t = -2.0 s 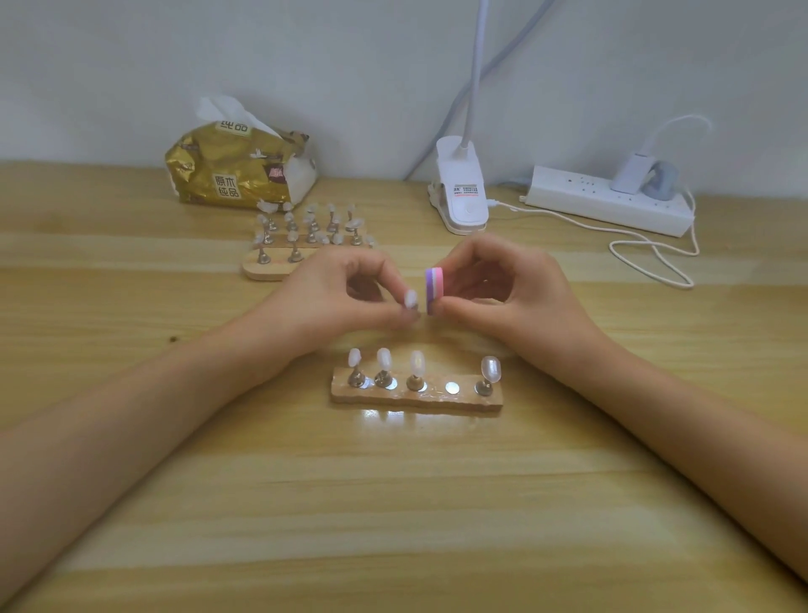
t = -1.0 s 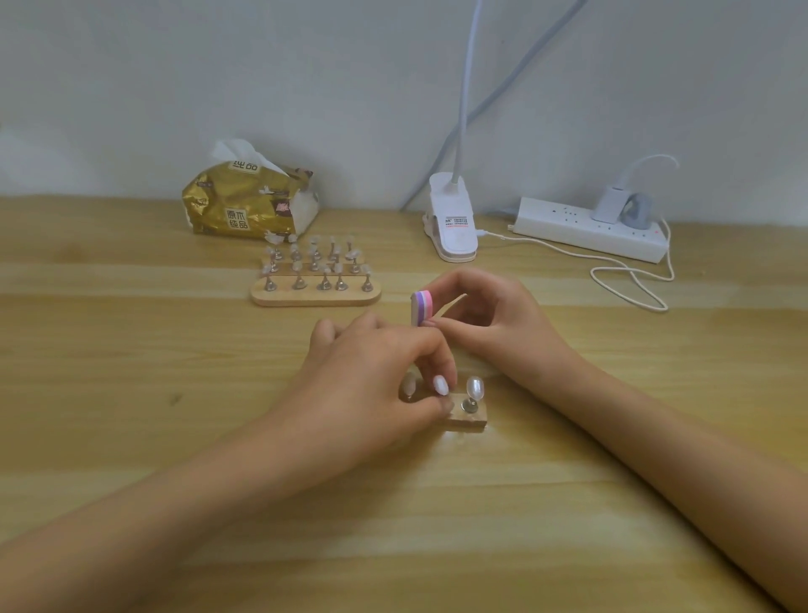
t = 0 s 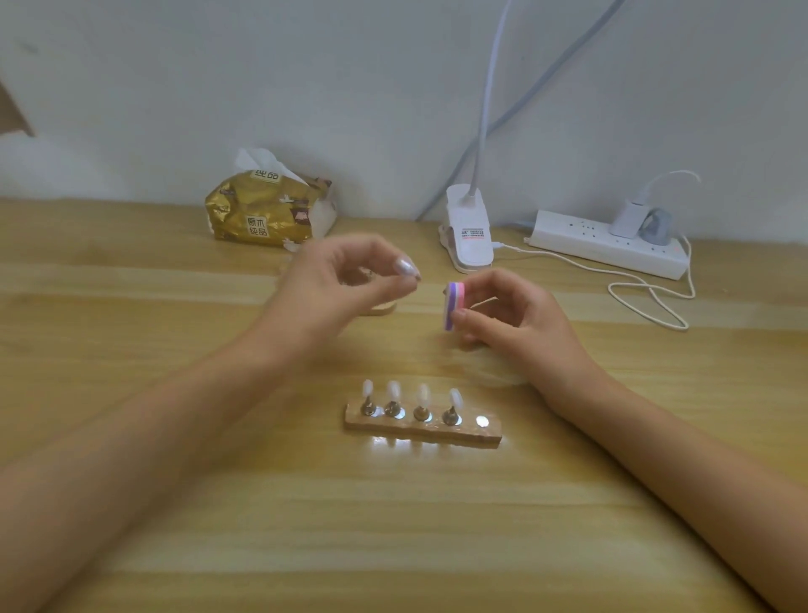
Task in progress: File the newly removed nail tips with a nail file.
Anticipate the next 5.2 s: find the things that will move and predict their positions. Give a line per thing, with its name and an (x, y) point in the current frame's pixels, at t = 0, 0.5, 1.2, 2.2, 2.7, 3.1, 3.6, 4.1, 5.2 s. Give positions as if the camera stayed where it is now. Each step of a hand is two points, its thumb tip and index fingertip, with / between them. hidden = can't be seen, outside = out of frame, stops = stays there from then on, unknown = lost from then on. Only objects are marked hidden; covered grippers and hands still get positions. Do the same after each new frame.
pink and purple nail buffer: (454, 305) (432, 325) (427, 328) (433, 329) (434, 333) (431, 332) (436, 331) (435, 329) (430, 338)
large glossy nail tip on metal peg: (408, 270) (432, 345) (424, 348) (426, 347) (428, 350) (424, 350) (427, 344) (426, 344) (423, 353)
left hand: (424, 286)/(418, 284) (433, 358)/(428, 345) (430, 353)/(426, 346) stops
right hand: (451, 316)/(453, 300) (434, 333)/(432, 321) (436, 333)/(434, 323) (437, 336)/(439, 326) (433, 337)/(438, 331) stops

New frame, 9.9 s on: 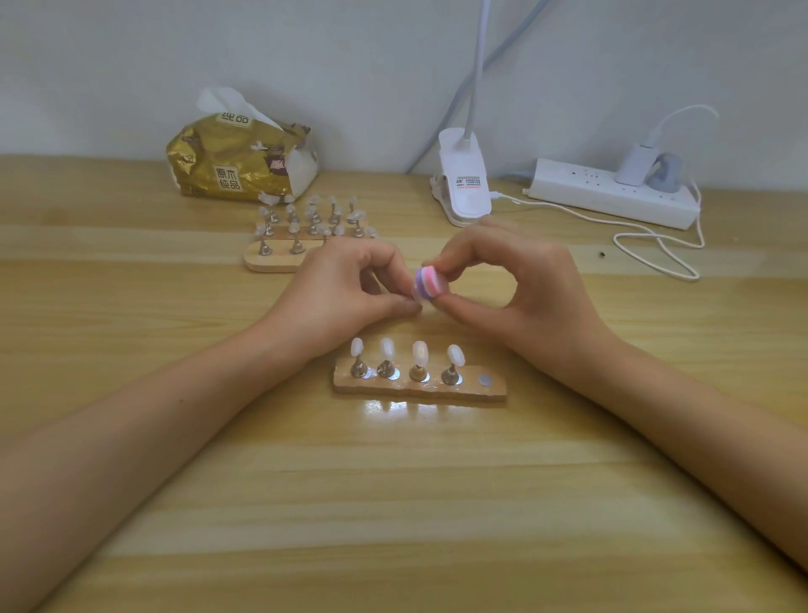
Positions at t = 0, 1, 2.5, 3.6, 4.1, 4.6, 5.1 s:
pink and purple nail buffer: (429, 282) (430, 277) (425, 289) (429, 286) (432, 285) (423, 299) (429, 293)
right hand: (431, 289)/(441, 286) (433, 280)/(430, 271) (433, 293)/(431, 282) (432, 291)/(429, 284) (435, 290)/(440, 283) (434, 298)/(437, 290) (438, 299)/(442, 292)

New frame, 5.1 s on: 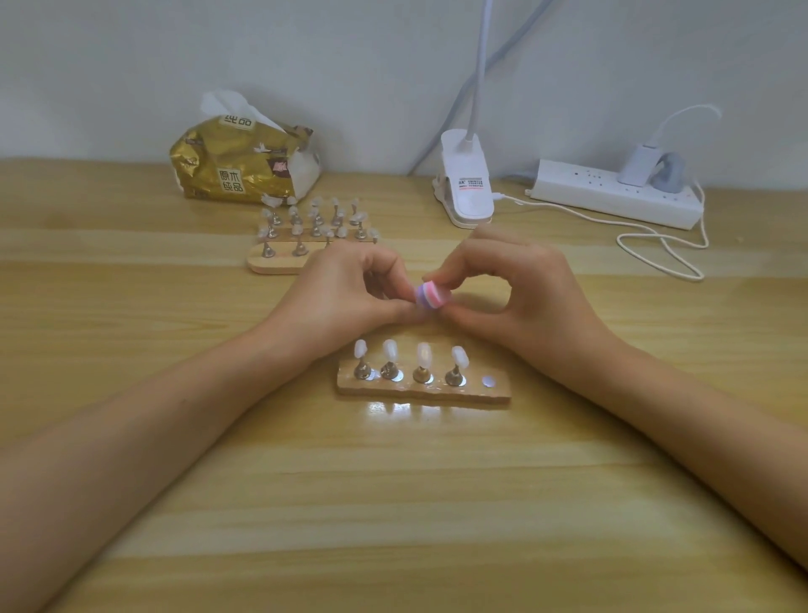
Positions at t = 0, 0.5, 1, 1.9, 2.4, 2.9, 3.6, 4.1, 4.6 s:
pink and purple nail buffer: (432, 294) (439, 287) (427, 296) (431, 291) (443, 278) (437, 294) (441, 294) (437, 308) (454, 258)
left hand: (437, 313)/(418, 308) (435, 313)/(416, 310) (435, 315)/(416, 310) (436, 313)/(419, 308) (434, 314)/(425, 309) (450, 311)/(431, 307) (453, 310)/(433, 306) (452, 308)/(430, 306) (433, 316)/(421, 307)
right hand: (441, 301)/(445, 293) (442, 296)/(445, 291) (436, 294)/(444, 291) (437, 291)/(443, 288) (443, 289)/(439, 279) (450, 302)/(435, 288) (447, 307)/(427, 287) (439, 319)/(423, 298) (451, 273)/(452, 255)

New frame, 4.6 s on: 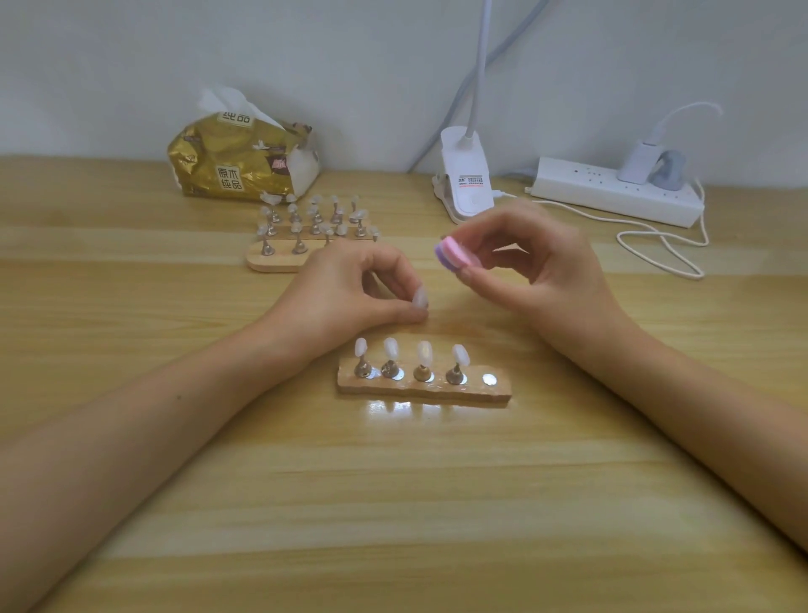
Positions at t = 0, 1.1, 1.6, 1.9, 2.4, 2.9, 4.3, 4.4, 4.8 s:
pink and purple nail buffer: (454, 255) (433, 288) (427, 288) (430, 288) (429, 293) (427, 297) (431, 292) stops
right hand: (451, 270)/(453, 253) (432, 293)/(440, 284) (431, 294)/(434, 281) (433, 295)/(430, 286) (434, 299)/(425, 287) (430, 297)/(433, 293) (431, 295)/(439, 290) stops

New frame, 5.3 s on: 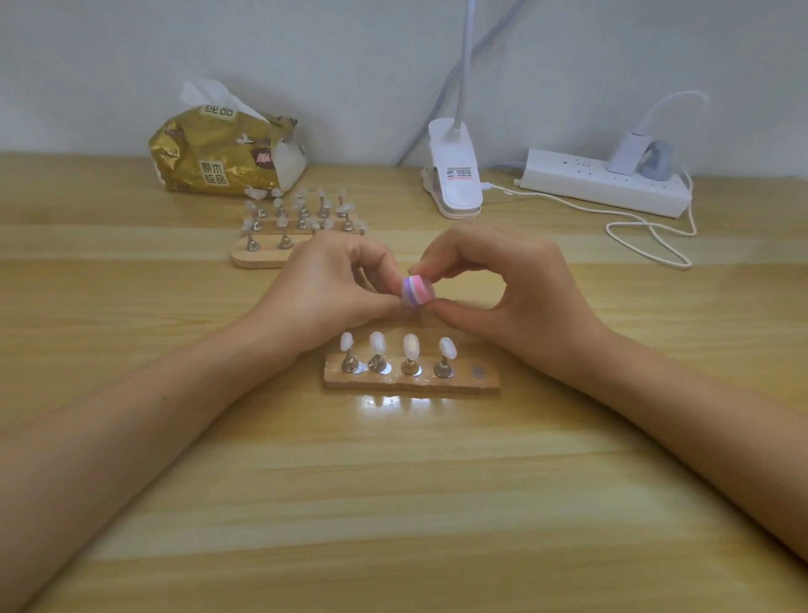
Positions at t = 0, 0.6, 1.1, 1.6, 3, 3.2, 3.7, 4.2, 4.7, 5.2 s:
pink and purple nail buffer: (418, 291) (422, 291) (431, 268) (435, 260) (418, 282) (444, 248) (441, 250) (414, 286) (420, 273) (415, 291)
large glossy nail tip on metal peg: (410, 308) (409, 301) (405, 294) (403, 295) (406, 292) (403, 294) (400, 296) (404, 301) (408, 300) (407, 307)
left hand: (431, 309)/(408, 304) (434, 307)/(407, 304) (422, 317)/(404, 300) (408, 313)/(398, 301) (418, 312)/(403, 304) (415, 311)/(412, 298) (415, 307)/(415, 302) (414, 312)/(405, 300) stops
right hand: (422, 289)/(432, 283) (423, 290)/(432, 288) (430, 275)/(433, 261) (436, 278)/(437, 246) (422, 302)/(423, 279) (441, 267)/(444, 239) (438, 265)/(439, 239) (413, 283)/(418, 278) (423, 286)/(415, 274) (422, 291)/(424, 283)

